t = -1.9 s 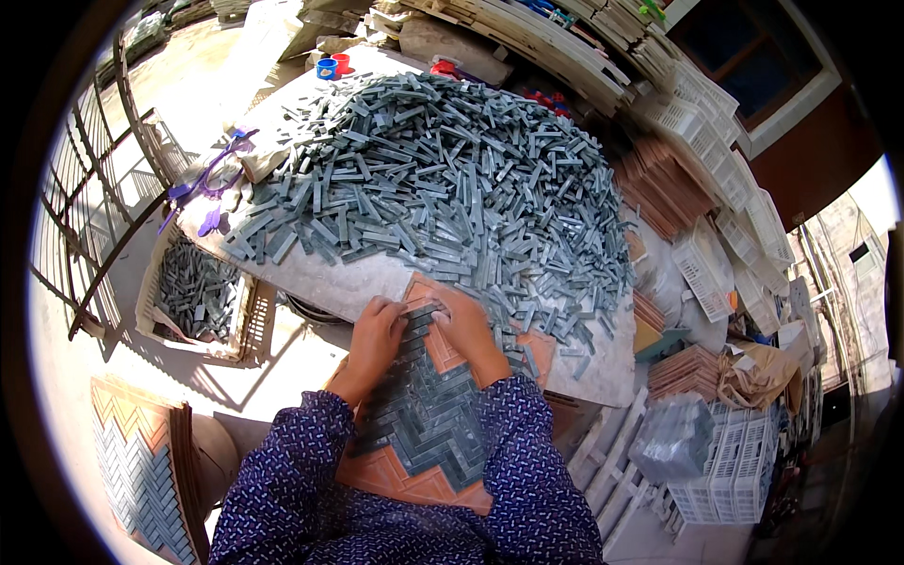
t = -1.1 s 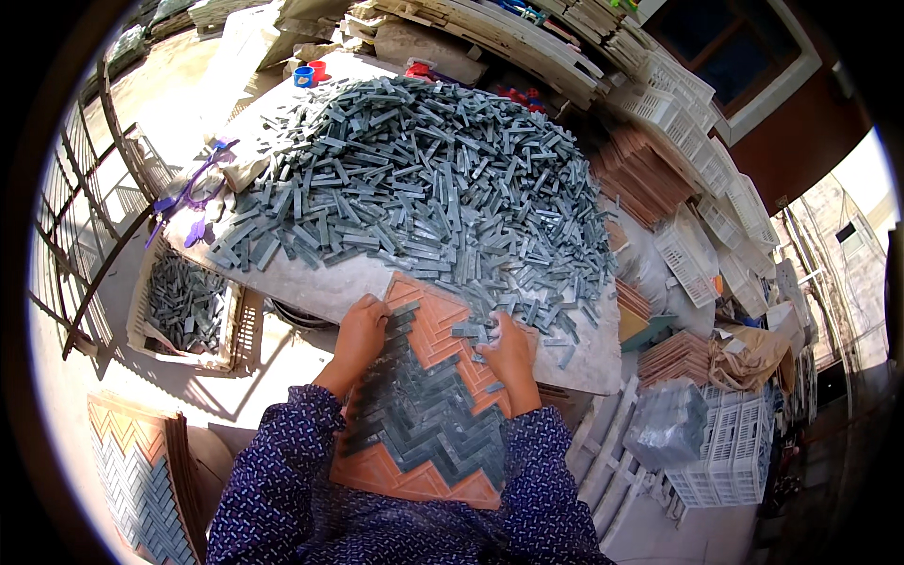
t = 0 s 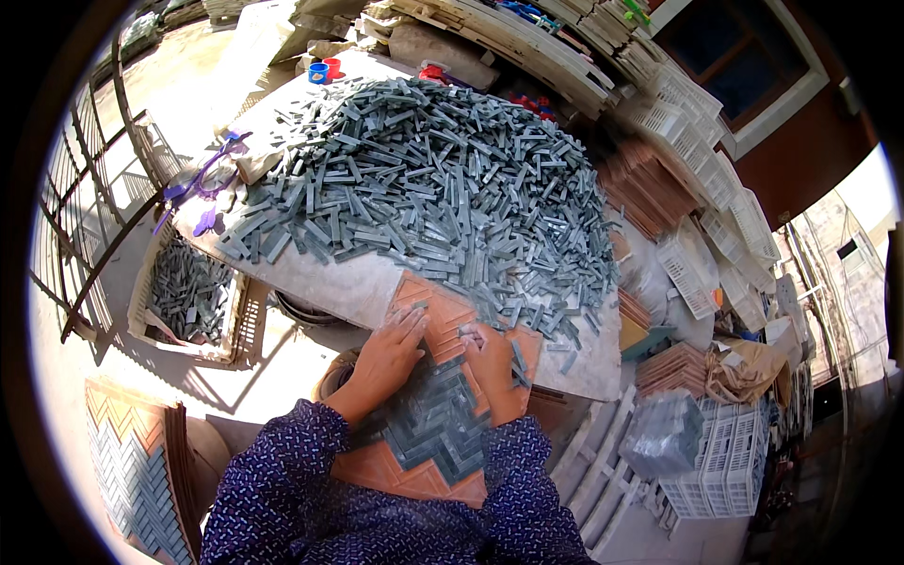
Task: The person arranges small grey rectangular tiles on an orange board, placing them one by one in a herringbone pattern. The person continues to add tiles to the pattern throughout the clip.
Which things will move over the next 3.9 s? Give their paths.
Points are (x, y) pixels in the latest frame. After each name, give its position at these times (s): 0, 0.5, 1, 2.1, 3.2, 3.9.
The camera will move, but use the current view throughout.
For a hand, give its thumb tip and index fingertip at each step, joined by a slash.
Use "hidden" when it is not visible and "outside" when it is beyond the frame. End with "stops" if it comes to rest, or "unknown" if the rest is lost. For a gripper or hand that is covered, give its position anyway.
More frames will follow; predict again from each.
grey rectangular tile: (468, 331) (470, 332) (426, 333) hidden hidden hidden
grey rectangular tile: hidden hidden hidden (477, 341) (434, 326) hidden
left hand: (418, 353)/(423, 322) (425, 385)/(428, 341) (427, 384)/(416, 335) (433, 393)/(434, 350) (431, 380)/(427, 337) (431, 370)/(426, 327)
right hand: (462, 340)/(467, 329) (477, 350)/(487, 337) (430, 343)/(436, 332) (483, 351)/(485, 338) (433, 332)/(438, 322) (471, 333)/(473, 318)

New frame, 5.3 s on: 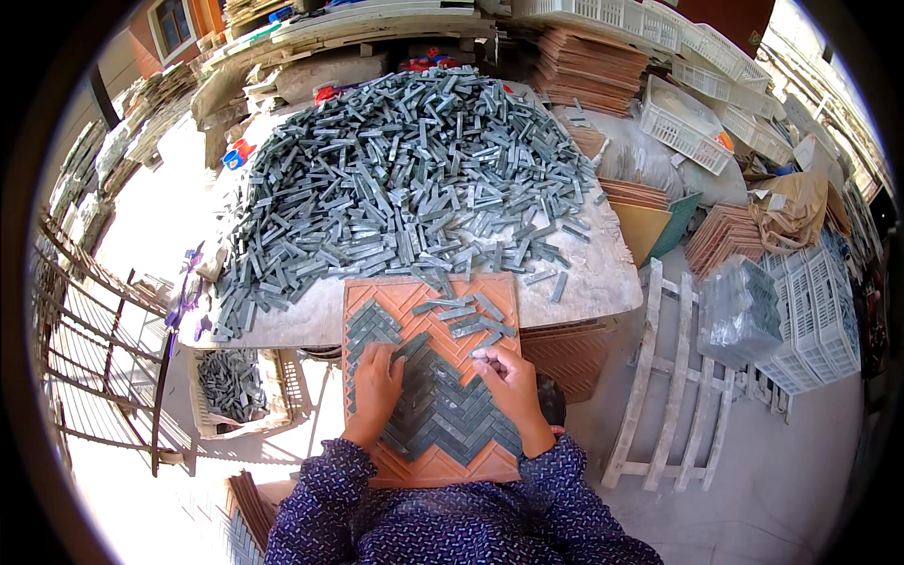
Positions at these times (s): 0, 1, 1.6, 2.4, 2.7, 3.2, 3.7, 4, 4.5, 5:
grey rectangular tile: (411, 346) (417, 330) (410, 318) hidden hidden hidden hidden hidden hidden hidden
left hand: (399, 359)/(395, 348) (405, 340)/(402, 334) (401, 333)/(395, 322) (426, 350)/(416, 319) (448, 370)/(424, 327) (454, 374)/(428, 338) (442, 356)/(418, 320) (436, 338)/(417, 307) (447, 360)/(417, 318) (447, 382)/(419, 340)
right hand: (476, 362)/(477, 353) (491, 376)/(491, 370) (492, 375)/(493, 368) (473, 352)/(472, 347) (447, 290)/(448, 280) (449, 301)/(439, 293) (447, 303)/(431, 300) (443, 301)/(434, 299) (455, 307)/(450, 299) (467, 315)/(465, 307)

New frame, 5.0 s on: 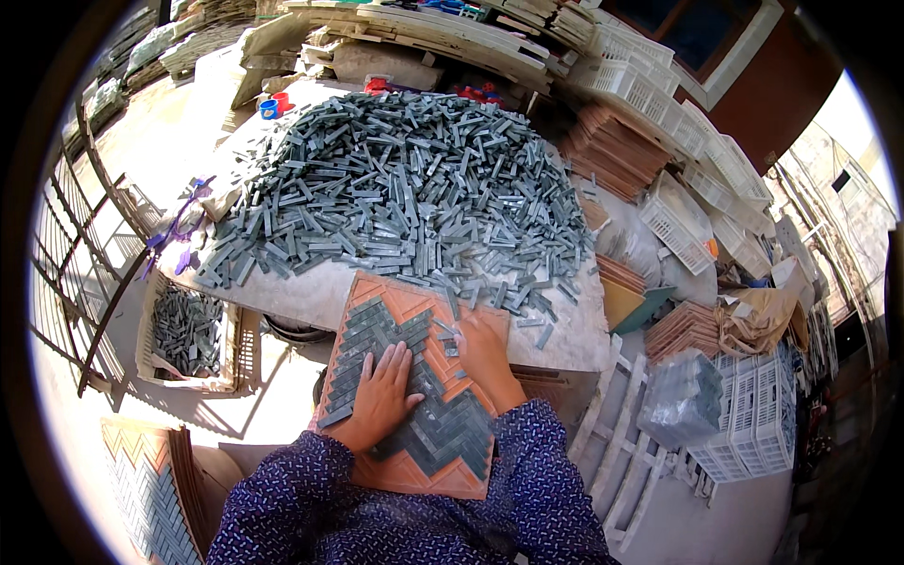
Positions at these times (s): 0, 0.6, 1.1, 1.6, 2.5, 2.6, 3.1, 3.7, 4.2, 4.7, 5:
pale grey rectangular tile: hidden hidden hidden (409, 400) (401, 426) (401, 426) (401, 425) (401, 424) (401, 424) (396, 423) (404, 422)
left hand: (419, 395)/(404, 349) (400, 351)/(403, 349) (401, 391)/(403, 357) (418, 415)/(418, 402) (326, 440)/(322, 425) (325, 442)/(321, 430) (328, 434)/(324, 427) (323, 457)/(317, 447) (326, 456)/(324, 449) (325, 453)/(319, 444) (330, 447)/(323, 437)
right hand: (454, 339)/(454, 330) (441, 370)/(441, 363) (445, 384)/(447, 374) (427, 420)/(430, 404) (420, 444)/(422, 434) (421, 443)/(423, 433) (419, 443)/(421, 434) (423, 444)/(425, 434) (422, 441)/(425, 430) (408, 436)/(408, 420) (415, 433)/(415, 418)

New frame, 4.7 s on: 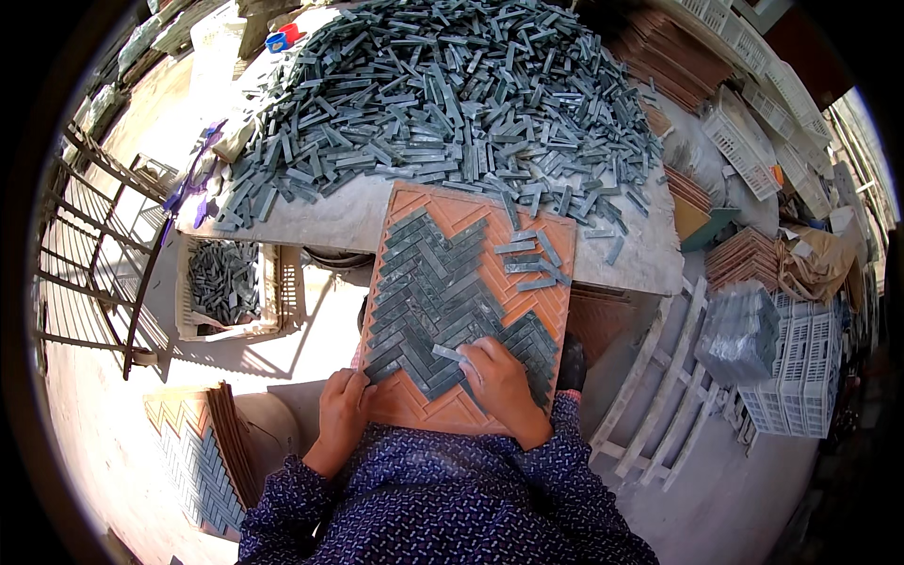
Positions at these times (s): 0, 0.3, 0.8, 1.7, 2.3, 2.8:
pale grey rectangular tile: (449, 353) (458, 352) (456, 352) (219, 293) hidden hidden
dark grey rectangular tile: hidden hidden (534, 314) (521, 307) (499, 292) (492, 296)
left hand: (372, 391)/(365, 383) (376, 386)/(367, 376) (437, 363)/(437, 358) (221, 307)/(208, 293) (421, 332)/(429, 309) (473, 338)/(478, 289)
right hand: (463, 367)/(463, 349) (471, 364)/(471, 347) (527, 314)/(527, 301) (529, 318)/(528, 306) (507, 295)/(509, 292) (510, 309)/(507, 298)

